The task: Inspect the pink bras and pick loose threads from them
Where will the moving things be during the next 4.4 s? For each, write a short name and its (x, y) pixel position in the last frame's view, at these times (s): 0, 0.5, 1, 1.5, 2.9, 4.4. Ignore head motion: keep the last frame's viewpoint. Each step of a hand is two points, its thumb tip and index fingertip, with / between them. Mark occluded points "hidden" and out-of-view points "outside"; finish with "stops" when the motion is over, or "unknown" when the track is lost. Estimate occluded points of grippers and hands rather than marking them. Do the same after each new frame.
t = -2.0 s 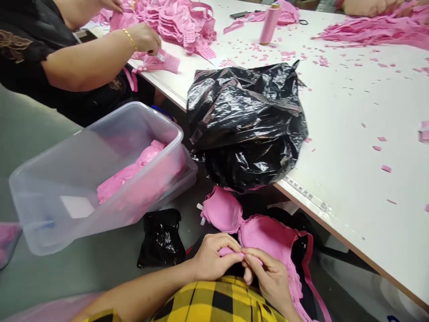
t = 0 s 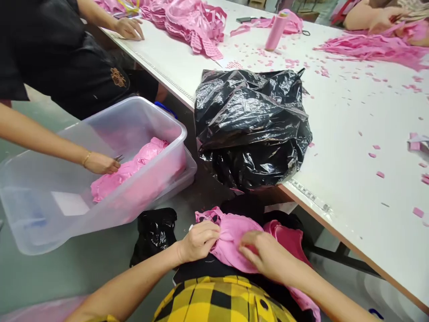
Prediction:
pink bra with white label: (253, 239) (258, 240) (261, 242) (262, 243) (262, 242) (265, 241)
left hand: (217, 237)/(223, 240) (213, 236)/(216, 237) (221, 242)/(223, 244) (212, 237)/(215, 238) (220, 244)/(226, 245) (226, 236)/(231, 237)
right hand: (241, 247)/(246, 258) (224, 239)/(219, 234) (229, 241)/(228, 243) (229, 234)/(228, 239) (231, 235)/(230, 240) (233, 236)/(234, 243)

